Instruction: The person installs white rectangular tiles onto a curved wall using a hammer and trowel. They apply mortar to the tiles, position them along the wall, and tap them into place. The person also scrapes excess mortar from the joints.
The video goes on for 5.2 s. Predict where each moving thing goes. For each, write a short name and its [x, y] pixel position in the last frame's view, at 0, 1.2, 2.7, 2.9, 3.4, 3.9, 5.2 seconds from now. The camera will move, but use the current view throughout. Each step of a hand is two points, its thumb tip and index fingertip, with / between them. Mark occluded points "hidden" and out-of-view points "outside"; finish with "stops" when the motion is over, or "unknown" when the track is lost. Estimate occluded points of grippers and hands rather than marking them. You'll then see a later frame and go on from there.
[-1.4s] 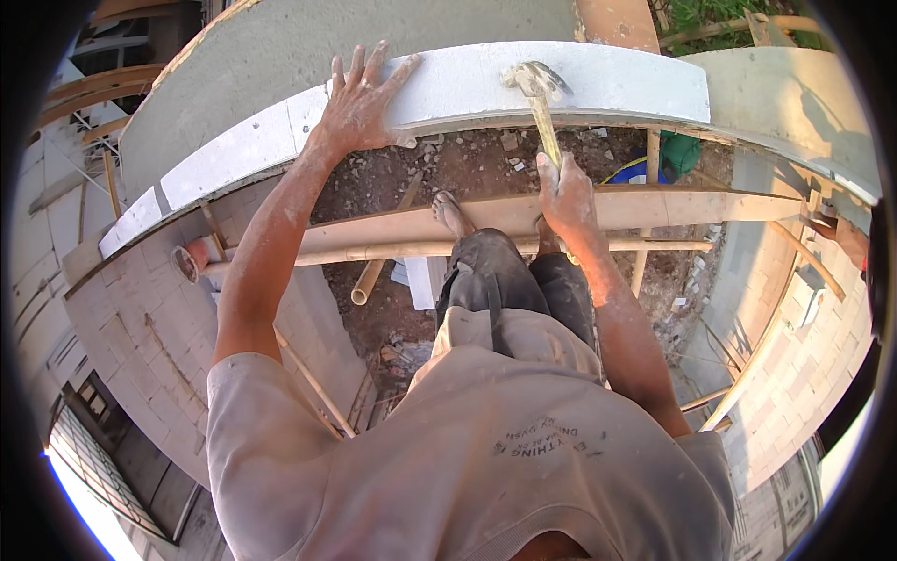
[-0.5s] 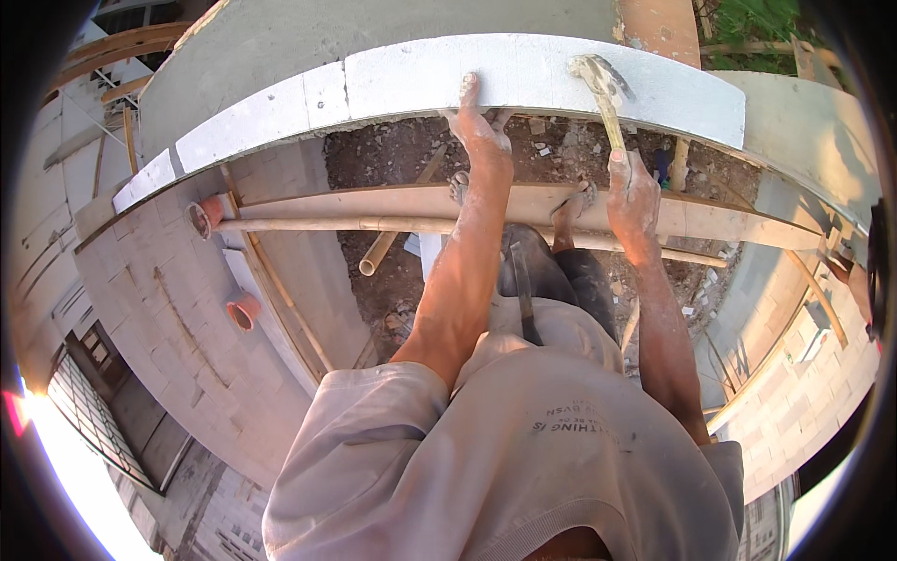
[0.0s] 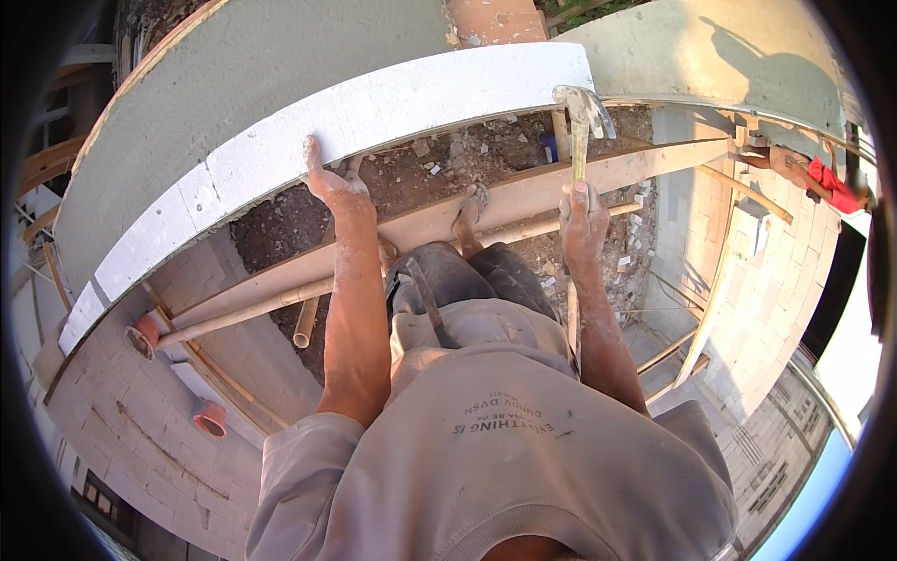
claw hammer with yellow handle: [580, 140] [487, 124] [586, 122] [554, 117] [516, 129] [488, 120] [531, 121]
left hand: [309, 140]/[312, 143] [378, 111]/[340, 152] [365, 122]/[353, 134] [367, 117]/[366, 122] [365, 112]/[355, 123] [363, 118]/[354, 138] [325, 129]/[318, 153]
right hand: [579, 183]/[563, 195] [500, 170]/[501, 185] [577, 185]/[550, 200] [550, 165]/[543, 182] [522, 182]/[520, 193] [497, 188]/[498, 192] [507, 193]/[489, 201]

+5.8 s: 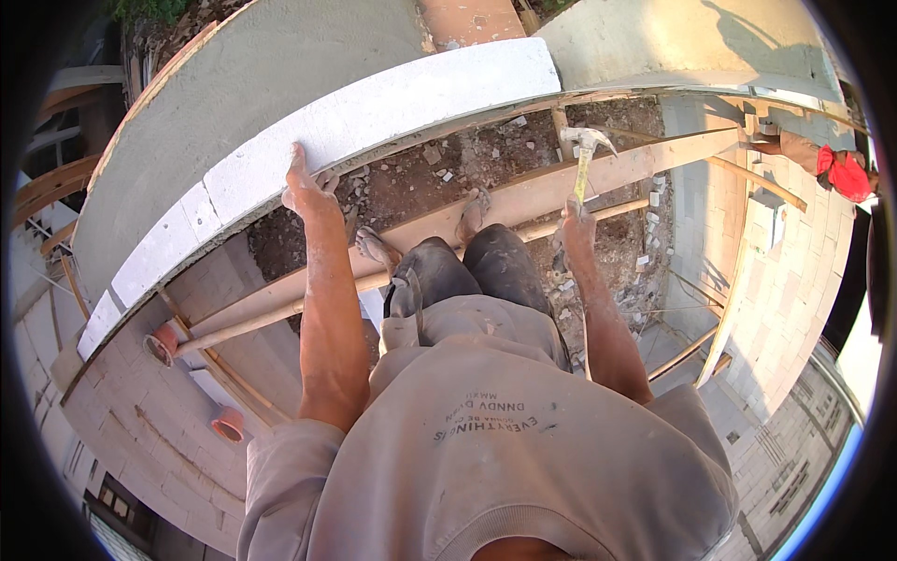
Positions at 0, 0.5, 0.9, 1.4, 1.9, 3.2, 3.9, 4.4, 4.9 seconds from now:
claw hammer with yellow handle: [582, 171] [436, 6] [321, 85] [366, 46] [594, 23] [516, 87] [451, 117] [445, 135] [374, 165]
left hand: [299, 143]/[311, 166] [363, 151]/[377, 90] [359, 148]/[383, 86] [342, 152]/[371, 94] [367, 135]/[409, 89] [281, 123]/[260, 124] [284, 137]/[264, 138] [289, 144]/[267, 135] [289, 135]/[272, 125]
right hand: [574, 196]/[558, 219] [450, 16]/[457, 4] [335, 65]/[337, 66] [428, 34]/[429, 32] [588, 21]/[585, 12] [531, 124]/[517, 139] [453, 160]/[464, 154] [459, 174]/[462, 184] [387, 203]/[406, 210]

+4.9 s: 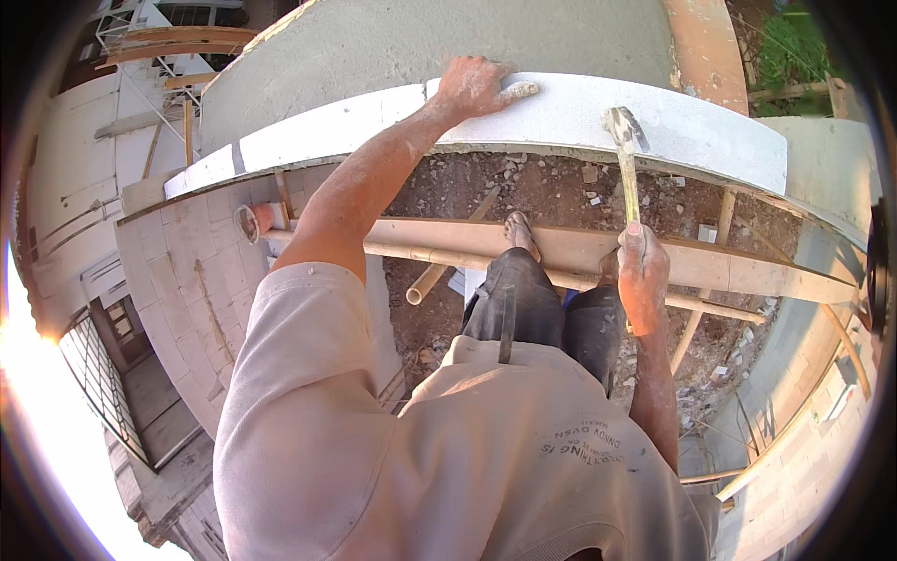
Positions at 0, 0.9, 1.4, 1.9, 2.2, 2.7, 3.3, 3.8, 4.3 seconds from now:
claw hammer with yellow handle: [628, 171] [767, 216] [759, 206] [644, 174] [793, 224] [658, 166] [569, 156] [540, 154] [558, 167]
left hand: [531, 90]/[509, 72] [540, 89]/[514, 69] [529, 92]/[503, 67] [532, 85]/[517, 75] [524, 76]/[514, 66] [525, 68]/[518, 58] [506, 76]/[498, 67] [492, 64]/[473, 74] [495, 64]/[474, 72]
right hand: [633, 217]/[631, 230] [748, 249]/[726, 269] [751, 249]/[727, 257] [636, 236]/[629, 253] [672, 254]/[635, 252] [596, 228]/[594, 228] [568, 220]/[575, 235] [547, 214]/[550, 230] [554, 223]/[563, 236]

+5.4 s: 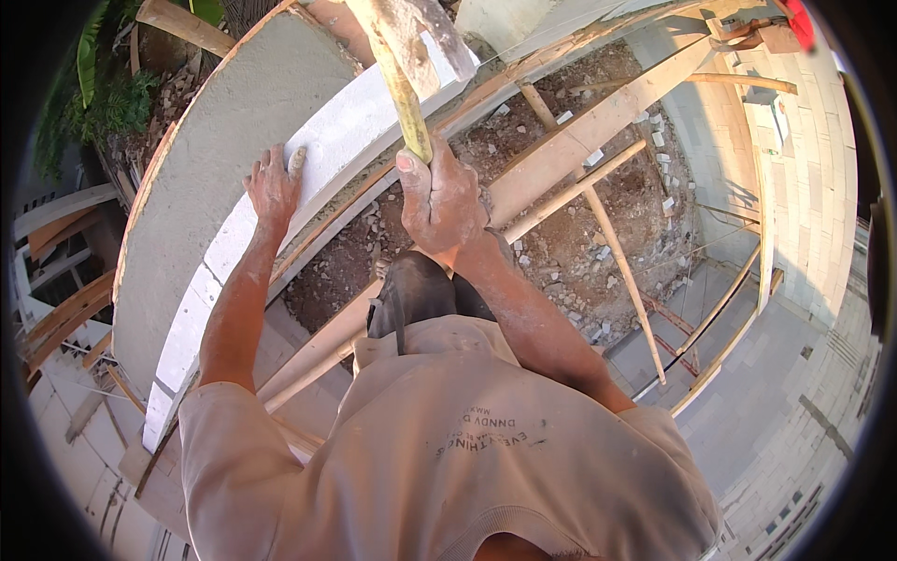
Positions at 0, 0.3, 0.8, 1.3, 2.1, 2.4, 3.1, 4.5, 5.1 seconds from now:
claw hammer with yellow handle: [399, 81] [440, 107] [434, 94] [435, 97] [392, 150] [381, 139] [364, 128] [566, 248] [370, 157]
left hand: [302, 153]/[279, 149] [302, 151]/[281, 149] [313, 168]/[291, 164] [312, 166]/[290, 162] [301, 157]/[280, 152] [297, 158]/[277, 152] [300, 162]/[278, 157] [334, 171]/[312, 152] [285, 157]/[283, 165]
right hand: [397, 159]/[411, 162] [446, 159]/[453, 172] [444, 153]/[445, 176] [442, 159]/[451, 174] [418, 191]/[440, 207] [398, 190]/[415, 184] [393, 180]/[413, 189] [562, 275]/[568, 282] [382, 191]/[401, 210]

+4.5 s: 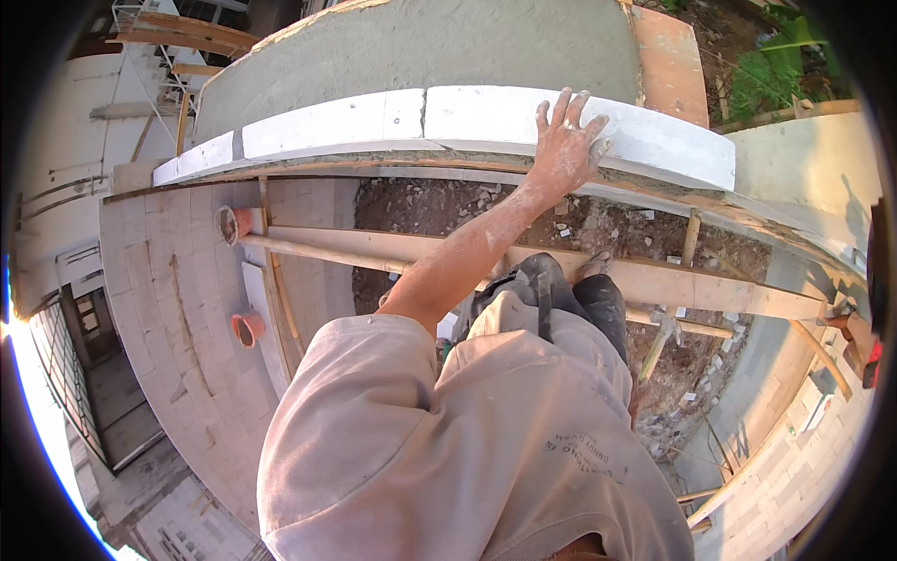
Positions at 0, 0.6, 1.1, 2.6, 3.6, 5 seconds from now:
claw hammer with yellow handle: [655, 351] [629, 166] [626, 160] [709, 221] hidden [511, 366]
left hand: [607, 149]/[606, 121] [566, 98]/[550, 99] [564, 98]/[547, 95] [543, 97]/[519, 91] [537, 89]/[514, 82] [522, 184]/[535, 173]
right hand: [638, 366]/[632, 375] [620, 196]/[607, 219] [616, 192]/[600, 220] [704, 233]/[712, 234] [573, 408]/[567, 416] [490, 368]/[483, 365]

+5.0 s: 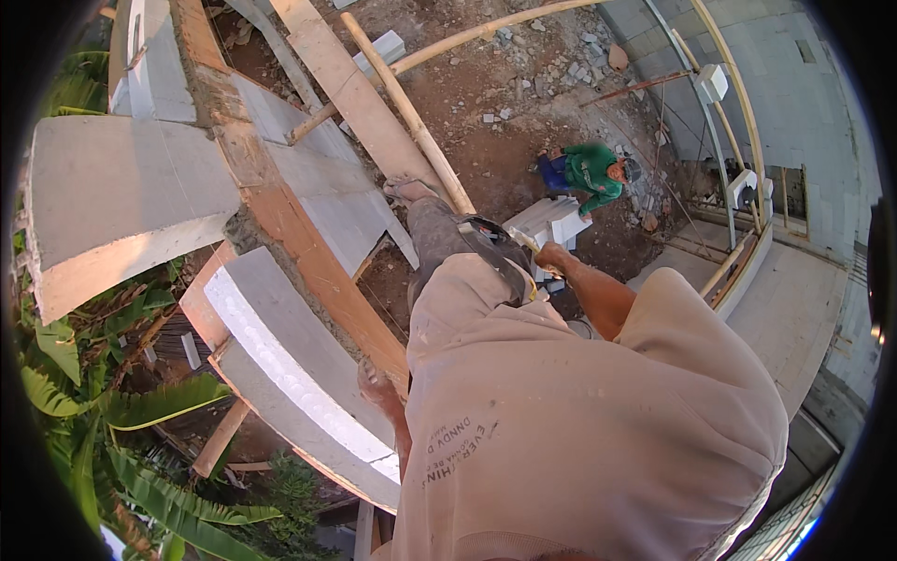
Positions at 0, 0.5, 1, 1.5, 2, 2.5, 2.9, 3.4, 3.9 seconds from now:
claw hammer with yellow handle: [526, 241] [475, 180] [256, 264] [303, 393] [291, 391] [318, 410] [319, 420] stops
left hand: [374, 367]/[361, 361] [382, 335]/[365, 331] [480, 341]/[472, 341] [544, 260]/[547, 256] [494, 237]/[494, 233] [553, 236]/[562, 232] [539, 251]/[544, 247] [456, 268]/[472, 274] [453, 268]/[466, 275]
right hand: [540, 260]/[543, 262] [484, 206]/[498, 196] [277, 258]/[272, 232] [299, 387]/[288, 385] [290, 382]/[284, 392] [350, 416]/[344, 430] [474, 361]/[471, 366] [522, 326]/[517, 330] [518, 275]/[536, 294]

